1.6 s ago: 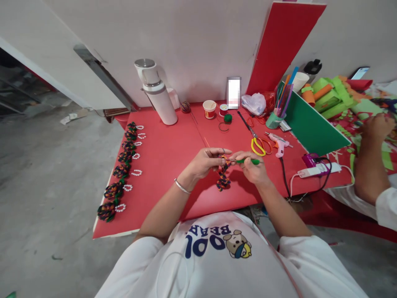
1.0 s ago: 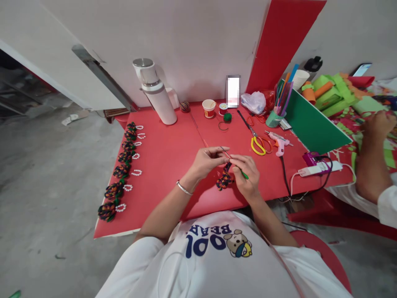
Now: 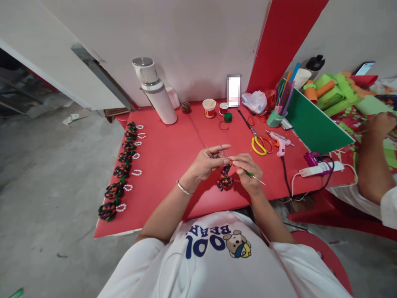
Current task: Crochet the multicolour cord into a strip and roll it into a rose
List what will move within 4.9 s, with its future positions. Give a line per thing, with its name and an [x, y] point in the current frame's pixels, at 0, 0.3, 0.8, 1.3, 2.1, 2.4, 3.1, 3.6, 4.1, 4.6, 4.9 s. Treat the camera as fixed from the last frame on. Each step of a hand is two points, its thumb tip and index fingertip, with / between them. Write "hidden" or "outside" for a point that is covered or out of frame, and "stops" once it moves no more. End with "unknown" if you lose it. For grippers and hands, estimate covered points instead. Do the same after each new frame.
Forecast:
green-handled crochet hook: [247, 173] [251, 170] [258, 174] [261, 173] [248, 174] [253, 172] [246, 168] [251, 161] [254, 159] [239, 167] [252, 168]
left hand: [232, 161]/[231, 146] [229, 162]/[229, 148] [229, 163]/[229, 149] [225, 166]/[232, 152] [232, 163]/[232, 150] [227, 164]/[230, 153] [233, 161]/[231, 144] [229, 164]/[230, 150] [229, 159]/[227, 148] [226, 161]/[228, 152] [225, 164]/[227, 155]
right hand: [236, 170]/[231, 164] [239, 173]/[233, 166] [242, 175]/[236, 169] [247, 174]/[240, 170] [237, 171]/[233, 164] [242, 176]/[236, 167] [238, 166]/[233, 159] [249, 162]/[238, 160] [241, 162]/[234, 162] [231, 173]/[226, 167] [241, 170]/[234, 169]

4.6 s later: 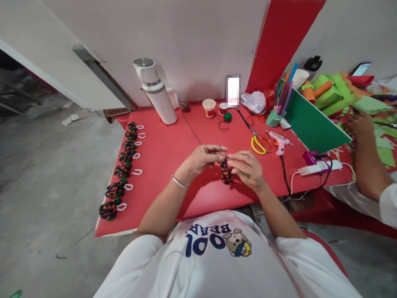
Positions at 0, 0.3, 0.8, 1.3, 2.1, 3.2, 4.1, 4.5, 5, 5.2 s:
green-handled crochet hook: [238, 166] [251, 167] [247, 164] [239, 171] [256, 169] [250, 170] [246, 167] [248, 164] [236, 153] [234, 153]
left hand: [226, 160]/[227, 151] [224, 163]/[227, 154] [230, 160]/[231, 149] [234, 157]/[231, 147] [228, 161]/[229, 149] [228, 162]/[228, 149] [235, 160]/[231, 146] [231, 161]/[230, 149] [226, 154]/[222, 153] [221, 154]/[218, 154]
right hand: [231, 172]/[226, 165] [241, 168]/[233, 167] [242, 163]/[233, 163] [232, 167]/[229, 159] [243, 173]/[237, 166] [236, 170]/[234, 161] [237, 165]/[232, 159] [242, 164]/[235, 158] [228, 158]/[227, 147] [222, 161]/[223, 149]

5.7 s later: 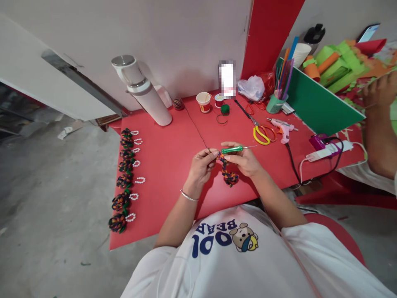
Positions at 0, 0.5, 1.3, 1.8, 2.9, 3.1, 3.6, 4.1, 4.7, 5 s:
green-handled crochet hook: [233, 150] [231, 150] [231, 150] [231, 150] [232, 152] [232, 153] [239, 157] [237, 155] stops
right hand: [224, 157]/[222, 144] [220, 158]/[219, 145] [220, 159]/[219, 147] [220, 158]/[220, 145] [221, 158]/[219, 147] [220, 158]/[219, 148] [225, 156]/[220, 156] [227, 158]/[224, 148] stops

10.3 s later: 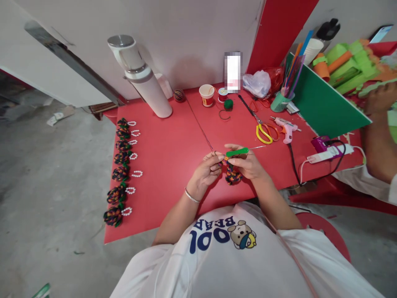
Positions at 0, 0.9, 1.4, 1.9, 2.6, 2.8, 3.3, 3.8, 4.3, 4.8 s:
green-handled crochet hook: [238, 152] [238, 152] [238, 153] [238, 155] [239, 155] [240, 156] [245, 161] [256, 156] [262, 156] [258, 166]
left hand: [225, 157]/[219, 156] [226, 156]/[220, 156] [226, 157]/[220, 157] [226, 156]/[220, 157] [227, 157]/[222, 158] [227, 156]/[222, 155] [232, 157]/[225, 139] [239, 171]/[238, 149] [234, 169]/[239, 152] [231, 159]/[231, 142]
right hand: [228, 161]/[226, 147] [228, 160]/[226, 142] [228, 160]/[225, 144] [227, 160]/[225, 146] [226, 160]/[224, 146] [228, 155]/[225, 152] [236, 158]/[230, 153] [247, 157]/[242, 158] [251, 161]/[244, 161] [246, 163]/[236, 158]

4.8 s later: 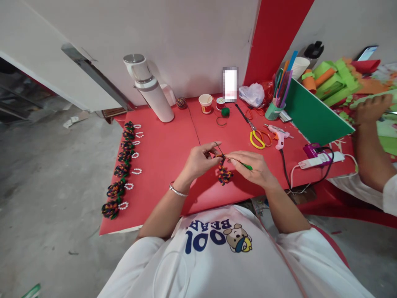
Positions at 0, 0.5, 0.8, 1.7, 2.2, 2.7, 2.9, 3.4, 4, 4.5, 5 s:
multicolour crocheted cord strip: [224, 173] [222, 170] [219, 170] stops
left hand: [221, 159]/[222, 144] [223, 158]/[223, 145] [222, 161]/[222, 148] [222, 158]/[222, 145] [225, 155]/[222, 142] [222, 155]/[221, 144] [221, 158]/[221, 147] [220, 160]/[222, 151] [229, 161]/[229, 149] [230, 154]/[228, 144] [223, 160]/[226, 150]
right hand: [233, 162]/[224, 157] [227, 168]/[222, 163] [232, 168]/[224, 164] [232, 166]/[226, 160] [230, 161]/[224, 156] [229, 167]/[224, 158] [232, 169]/[226, 159] [236, 170]/[229, 163] [237, 163]/[229, 157] [230, 167]/[228, 158] [235, 171]/[229, 160]

